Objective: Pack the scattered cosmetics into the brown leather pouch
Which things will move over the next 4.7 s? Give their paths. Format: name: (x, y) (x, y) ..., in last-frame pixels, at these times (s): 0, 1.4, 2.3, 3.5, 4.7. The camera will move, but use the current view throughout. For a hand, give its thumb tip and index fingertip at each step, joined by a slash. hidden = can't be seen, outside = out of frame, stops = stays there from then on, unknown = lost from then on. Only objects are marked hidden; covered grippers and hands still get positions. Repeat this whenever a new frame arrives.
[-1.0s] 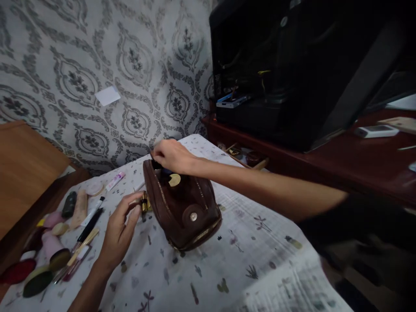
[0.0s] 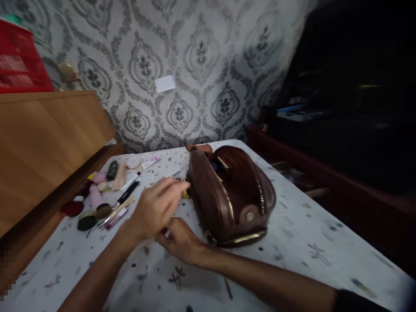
round pale pink compact: (133, 163) (133, 163) hidden hidden (153, 186)
left hand: (180, 196)/(192, 190) (161, 183)/(162, 184) (141, 168)/(136, 164) unknown
right hand: (160, 233)/(156, 237) (164, 231)/(166, 238) stops

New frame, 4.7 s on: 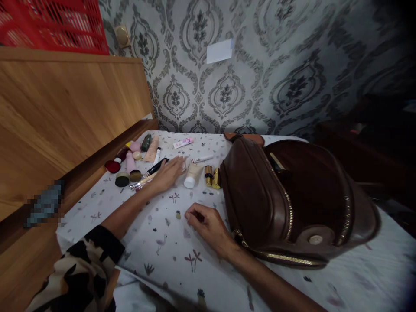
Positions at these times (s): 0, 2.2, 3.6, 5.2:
right hand: (187, 214)/(188, 223) (186, 219)/(181, 217) (184, 218)/(180, 217) (257, 138)/(251, 136)

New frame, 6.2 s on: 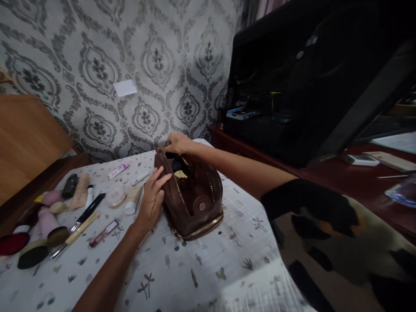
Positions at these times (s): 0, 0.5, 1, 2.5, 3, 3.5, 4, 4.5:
left hand: (162, 191)/(170, 176) (162, 191)/(171, 175) (163, 191)/(171, 176) (163, 191)/(171, 176) (163, 191)/(171, 176) (163, 190)/(172, 176) (141, 186)/(140, 175) (116, 196)/(113, 190)
right hand: (166, 151)/(169, 150) (185, 157)/(185, 152) (183, 164)/(185, 160) (193, 168)/(185, 165) (192, 165)/(187, 166) (185, 164)/(184, 165) (132, 261)/(143, 266) (126, 250)/(133, 256)

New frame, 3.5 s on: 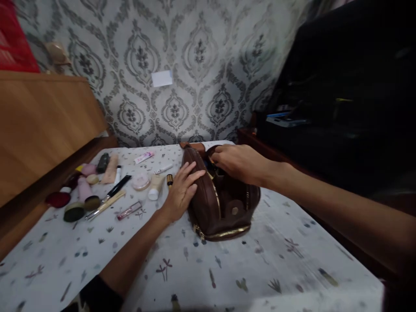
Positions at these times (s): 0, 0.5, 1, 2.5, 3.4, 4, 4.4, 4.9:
pink egg-shaped case: (89, 169) (89, 169) (89, 169) (89, 169) (94, 178) (96, 182) (96, 185) (97, 191)
beige makeup sponge: (92, 179) (92, 179) (92, 179) (92, 179) (100, 187) (103, 191) (107, 197) hidden
left hand: (195, 185)/(204, 172) (168, 176)/(168, 165) (140, 180)/(138, 174) (149, 181)/(151, 176) (98, 169)/(94, 165) (99, 165)/(95, 162) (112, 186)/(111, 181) (119, 219)/(118, 194)
right hand: (218, 164)/(216, 164) (159, 244)/(168, 252) (148, 231)/(154, 239) stops

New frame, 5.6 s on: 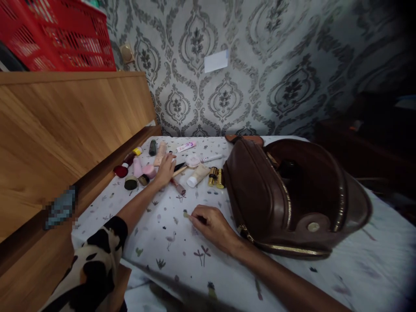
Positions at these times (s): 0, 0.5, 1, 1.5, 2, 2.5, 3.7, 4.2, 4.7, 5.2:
pink egg-shaped case: (149, 171) (154, 173) (159, 190) (160, 200) (191, 204) (199, 203) (200, 198) (198, 199) (200, 200) (200, 203)
black cosmetic tube: (179, 166) (171, 169) stops
left hand: (175, 161)/(176, 156) (155, 165)/(153, 170) (160, 189)/(162, 183) (164, 203)/(166, 189) (194, 199)/(194, 190) (199, 186)/(199, 188) (203, 189)/(209, 183) (197, 183)/(207, 183) (200, 185)/(206, 184) (199, 185)/(204, 188)
right hand: (190, 216)/(197, 227) (191, 216)/(197, 227) (191, 218)/(197, 227) (189, 217)/(192, 224) (186, 218)/(190, 195) (190, 215)/(199, 193) (195, 204)/(202, 190) (194, 207)/(200, 194) (196, 210)/(199, 193) (197, 211)/(196, 192)

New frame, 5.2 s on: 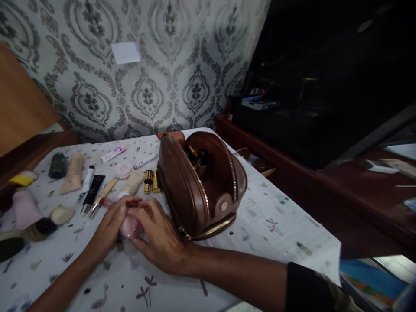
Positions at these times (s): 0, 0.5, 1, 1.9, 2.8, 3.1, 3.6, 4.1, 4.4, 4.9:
pink egg-shaped case: (131, 225) (130, 221) (156, 198) hidden hidden hidden (204, 184) stops
cream tube with white cap: (132, 185) (132, 185) (132, 185) (132, 185) (132, 185) (132, 185) (132, 185) (132, 185) (132, 185) (136, 197)
right hand: (131, 237)/(124, 214) (120, 243)/(128, 205) (154, 231)/(156, 174) (202, 182)/(196, 177) (194, 189)/(190, 182) (201, 183)/(198, 180) (154, 295)/(175, 288) (134, 279)/(151, 278) (137, 270)/(156, 275) (137, 259)/(159, 263)

